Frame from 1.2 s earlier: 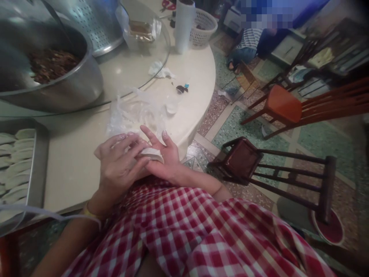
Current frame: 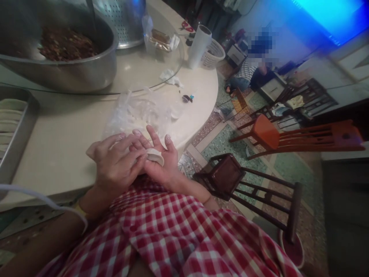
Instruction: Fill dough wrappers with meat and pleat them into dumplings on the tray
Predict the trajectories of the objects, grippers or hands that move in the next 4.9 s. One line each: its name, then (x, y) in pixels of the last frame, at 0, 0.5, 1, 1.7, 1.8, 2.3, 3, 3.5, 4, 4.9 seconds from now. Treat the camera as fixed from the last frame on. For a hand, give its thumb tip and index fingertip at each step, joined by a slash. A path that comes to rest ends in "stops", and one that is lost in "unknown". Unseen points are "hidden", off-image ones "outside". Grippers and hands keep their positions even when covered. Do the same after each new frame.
folded dumpling: (154, 156) (153, 155) (153, 156) (154, 158) (153, 156) (153, 155) (156, 157) (155, 155) (153, 154) (131, 165)
left hand: (143, 154)/(143, 154) (145, 153)/(148, 149) (145, 156)/(152, 149) (149, 158)/(158, 155) (150, 159)/(158, 156) (155, 163)/(160, 165) (148, 154)/(151, 153) (143, 151)/(141, 152) (138, 153)/(138, 151) (119, 165)/(128, 160)
right hand: (164, 137)/(148, 127) (163, 136)/(148, 127) (161, 135)/(144, 127) (157, 139)/(142, 128) (158, 139)/(142, 129) (156, 140)/(146, 134) (164, 137)/(147, 127) (167, 135)/(152, 126) (166, 133)/(152, 125) (137, 137)/(114, 132)

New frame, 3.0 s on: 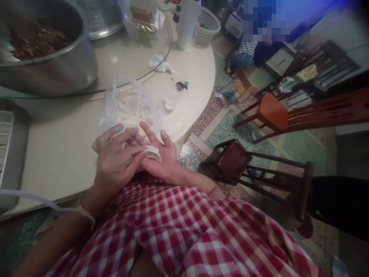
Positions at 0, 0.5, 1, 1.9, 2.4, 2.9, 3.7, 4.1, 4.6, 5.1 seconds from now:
folded dumpling: (152, 153) (151, 152) (149, 150) (126, 165) outside outside outside outside hidden hidden
left hand: (143, 151)/(146, 149) (138, 149)/(136, 150) (133, 151)/(132, 149) (113, 166)/(122, 159) outside outside outside outside (125, 131)/(132, 128) (139, 116)/(137, 110)
right hand: (159, 131)/(139, 123) (162, 129)/(144, 121) (161, 127)/(143, 120) (130, 135)/(103, 133) (128, 122)/(111, 123) (137, 122)/(121, 121) (147, 120)/(132, 119) (147, 126)/(140, 121) (168, 135)/(166, 129) (156, 129)/(152, 123)

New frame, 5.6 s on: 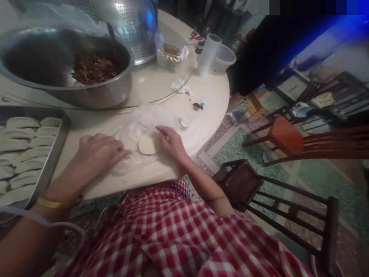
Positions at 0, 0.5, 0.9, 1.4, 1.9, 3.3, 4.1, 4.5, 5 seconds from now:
left hand: (128, 147)/(119, 152) (151, 135)/(154, 135) (153, 134)/(153, 135) (151, 133)/(151, 135) (150, 133)/(149, 136) (154, 134)/(153, 136) (151, 137)/(147, 140) (151, 137)/(149, 139) (149, 135)/(151, 136)

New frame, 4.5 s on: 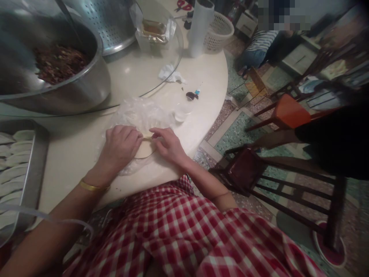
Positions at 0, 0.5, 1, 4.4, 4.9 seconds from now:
round dough wrapper: (145, 145) (144, 144) (135, 145) hidden hidden
metal spoon: (74, 28) (74, 28) (74, 28) (78, 52) (81, 58)
left hand: (142, 139)/(140, 141) (140, 137)/(143, 138) (120, 135)/(129, 135) unknown
right hand: (154, 140)/(146, 132) (149, 140)/(140, 131) (132, 137)/(121, 128) (62, 32)/(73, 45) (76, 45)/(79, 53)

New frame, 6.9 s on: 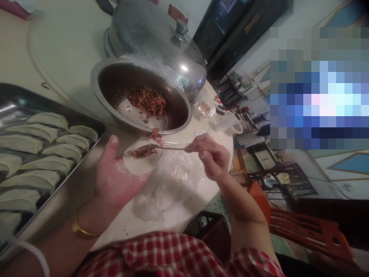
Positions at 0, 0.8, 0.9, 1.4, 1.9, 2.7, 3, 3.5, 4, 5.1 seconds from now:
round dough wrapper: (141, 157) (143, 157) (143, 157) (143, 157) (143, 157) (149, 153) stops
metal spoon: (169, 148) (172, 146) (175, 145) (175, 150) (162, 161) (177, 142) (181, 143) (181, 148) (187, 153) (176, 157)
portion of meat filling: (144, 152) (145, 152) (145, 153) (144, 154) (142, 156) (151, 148) (150, 151) stops
left hand: (118, 136)/(151, 131) (123, 136)/(155, 133) (122, 137)/(154, 133) (122, 139)/(152, 135) (121, 139)/(152, 136) (131, 133)/(156, 132) (129, 134)/(157, 133) (128, 135)/(156, 135) (125, 136)/(155, 135) (124, 136)/(154, 132)
right hand: (200, 153)/(190, 153) (204, 152)/(195, 151) (209, 152)/(200, 150) (205, 157)/(194, 156) (192, 176)/(182, 179) (209, 147)/(203, 146) (211, 149)/(204, 148) (207, 158)/(200, 156) (214, 156)/(211, 155) (208, 161)/(198, 159)

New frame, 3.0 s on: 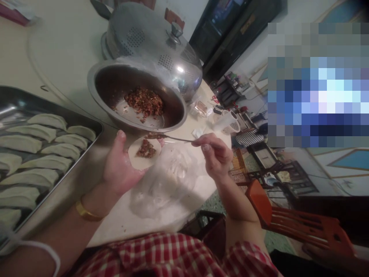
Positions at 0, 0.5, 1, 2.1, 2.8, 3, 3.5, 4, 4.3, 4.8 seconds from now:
round dough wrapper: (144, 152) (145, 153) (145, 152) (144, 152) (144, 154) (144, 154) (144, 157) (145, 160) (149, 161) (168, 188)
metal spoon: (174, 139) (174, 144) (179, 148) (164, 149) (164, 150) (163, 150) (172, 97) (170, 97) (178, 99) (178, 99)
portion of meat filling: (146, 149) (146, 152) (146, 150) (146, 149) (147, 150) (146, 151) (146, 155) (148, 158) (153, 159) (172, 186)
left hand: (125, 133)/(153, 132) (124, 134)/(152, 134) (122, 135)/(151, 134) (121, 135)/(150, 131) (123, 137)/(154, 133) (121, 138)/(153, 133) (129, 140)/(152, 137) (131, 141)/(155, 139) (133, 140)/(158, 142) (166, 166)/(173, 161)
right hand: (203, 145)/(197, 144) (199, 153)/(192, 151) (205, 151)/(202, 150) (196, 153)/(187, 151) (190, 157)/(180, 158) (192, 155)/(184, 156) (180, 85)/(175, 91) (176, 86)/(175, 88) (231, 142)/(224, 135) (206, 163)/(201, 163)

